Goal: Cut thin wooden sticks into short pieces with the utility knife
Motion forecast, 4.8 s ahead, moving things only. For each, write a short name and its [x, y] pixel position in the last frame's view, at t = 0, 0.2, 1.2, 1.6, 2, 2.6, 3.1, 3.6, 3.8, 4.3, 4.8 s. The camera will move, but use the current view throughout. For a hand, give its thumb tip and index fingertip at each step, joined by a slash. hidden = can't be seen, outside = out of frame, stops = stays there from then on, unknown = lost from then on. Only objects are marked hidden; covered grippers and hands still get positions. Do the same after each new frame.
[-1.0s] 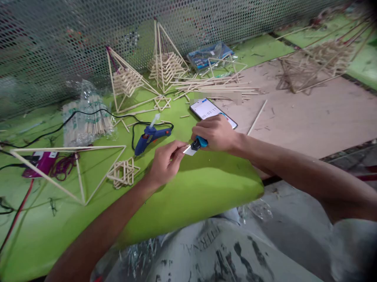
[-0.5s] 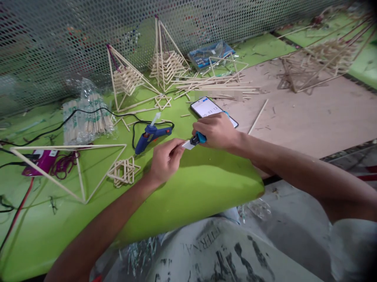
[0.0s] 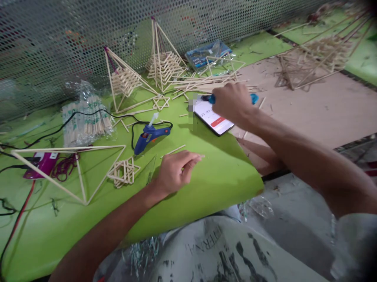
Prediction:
blue utility knife: [224, 99] [208, 120] [200, 139] [200, 140] [199, 131] [202, 142] [199, 145] [200, 144] [202, 138] [205, 132] [200, 144]
short thin wooden stick: [199, 157] [184, 142] [183, 144] [183, 145] [177, 138] [183, 146] [183, 149] [184, 150] [184, 147] [183, 145] [184, 150]
left hand: [191, 156]/[196, 157] [184, 146]/[188, 146] [184, 148]/[187, 149] [185, 149]/[186, 152] [178, 142]/[181, 146] [183, 149]/[186, 151] [185, 153]/[187, 154] [186, 154]/[187, 158] [187, 154]/[191, 159] [183, 148]/[189, 153] [186, 152]/[188, 154]
right hand: [219, 109]/[216, 109] [210, 119]/[207, 117] [197, 137]/[194, 137] [196, 138]/[194, 139] [199, 132]/[197, 131] [197, 139]/[194, 139] [195, 142]/[193, 142] [195, 139]/[194, 142] [196, 133]/[195, 135] [201, 133]/[198, 132] [194, 140]/[193, 141]

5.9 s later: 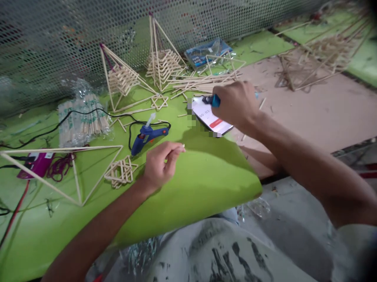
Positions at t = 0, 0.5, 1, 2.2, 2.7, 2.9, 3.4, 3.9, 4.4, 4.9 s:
blue utility knife: [221, 99] [199, 142] [198, 140] [201, 138] [200, 141] [199, 141] [199, 142] [198, 143] [212, 113] [200, 140]
short thin wooden stick: [181, 146] [180, 144] [181, 146] [181, 147] [182, 150] [182, 150] [182, 151] [182, 150] [196, 161] [179, 145]
left hand: [185, 153]/[189, 154] [182, 148]/[183, 147] [182, 150]/[185, 148] [182, 151]/[186, 148] [182, 152]/[186, 152] [184, 153]/[187, 154] [184, 154]/[187, 155] [185, 153]/[187, 155] [190, 160]/[194, 163] [178, 147]/[182, 153]
right hand: [219, 101]/[216, 103] [195, 136]/[195, 138] [194, 134]/[195, 135] [196, 132]/[197, 134] [195, 135]/[196, 137] [194, 136]/[194, 137] [195, 138]/[193, 138] [195, 138]/[194, 138] [208, 118]/[207, 118] [194, 136]/[195, 138]

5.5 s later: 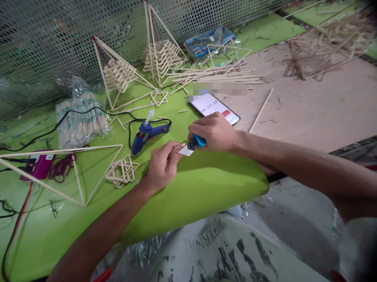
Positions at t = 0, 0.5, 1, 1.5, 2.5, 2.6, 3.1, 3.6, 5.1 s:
blue utility knife: [199, 140] [199, 139] [213, 108] [200, 142] [199, 143] [199, 144] [217, 96] [200, 147] [203, 144]
short thin wooden stick: [181, 146] [181, 146] [193, 158] [182, 146] [182, 148] [182, 148] [204, 166] [181, 146] [182, 146]
left hand: [182, 150]/[184, 154] [182, 151]/[184, 152] [192, 162]/[198, 163] [183, 151]/[187, 155] [185, 153]/[188, 156] [185, 154]/[188, 156] [197, 173]/[202, 177] [185, 155]/[187, 158] [188, 158]/[191, 162]
right hand: [196, 136]/[194, 137] [196, 135]/[194, 138] [211, 110]/[207, 111] [193, 138]/[194, 139] [193, 141]/[193, 142] [194, 141]/[194, 142] [214, 107]/[215, 110] [194, 141]/[194, 143] [192, 136]/[195, 140]

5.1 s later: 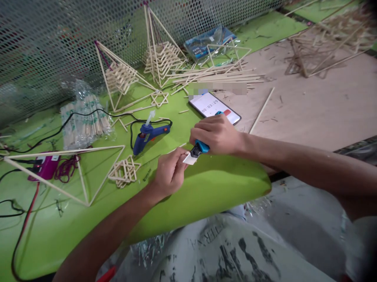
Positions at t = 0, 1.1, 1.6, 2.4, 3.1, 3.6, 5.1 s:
blue utility knife: [203, 144] [203, 142] [202, 141] [202, 141] [215, 111] [204, 140] [202, 142]
short thin wooden stick: [182, 146] [184, 148] [183, 145] [184, 145] [207, 174] [184, 146] [183, 146]
left hand: [188, 158]/[191, 162] [185, 153]/[188, 158] [186, 154]/[190, 154] [187, 154]/[189, 155] [194, 167]/[201, 172] [185, 151]/[189, 152] [185, 153]/[187, 159]
right hand: [192, 136]/[196, 140] [194, 135]/[197, 139] [196, 136]/[197, 136] [196, 136]/[196, 137] [205, 115]/[208, 119] [196, 134]/[198, 136] [196, 139]/[195, 140]

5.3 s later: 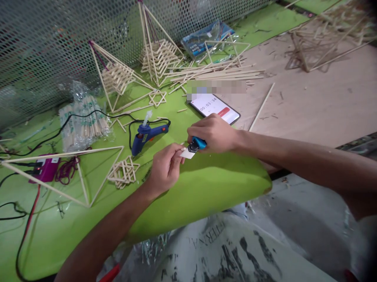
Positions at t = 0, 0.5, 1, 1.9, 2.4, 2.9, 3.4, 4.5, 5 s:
blue utility knife: [200, 143] [199, 143] [199, 143] [195, 136] [201, 138] [195, 143] stops

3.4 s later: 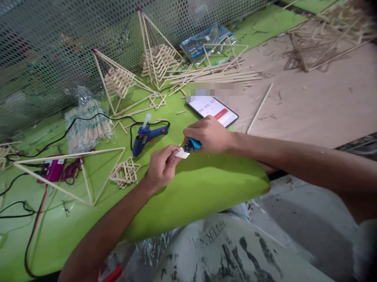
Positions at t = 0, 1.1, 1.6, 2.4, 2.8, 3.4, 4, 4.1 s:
blue utility knife: [194, 143] [197, 142] [196, 144] [205, 122] [201, 135] [198, 147] [198, 147] [197, 144]
short thin wooden stick: [179, 147] [179, 146] [179, 145] [188, 154] [185, 151] [179, 145] stops
left hand: [181, 154]/[184, 157] [180, 155]/[181, 158] [181, 155]/[183, 157] [184, 159]/[191, 163] [184, 156]/[188, 156] [184, 156]/[186, 159] stops
right hand: [192, 140]/[190, 141] [194, 138]/[192, 139] [193, 136]/[193, 140] [201, 120]/[201, 123] [196, 132]/[195, 132] [188, 145]/[191, 145] [190, 145]/[192, 144] [191, 139]/[191, 141]

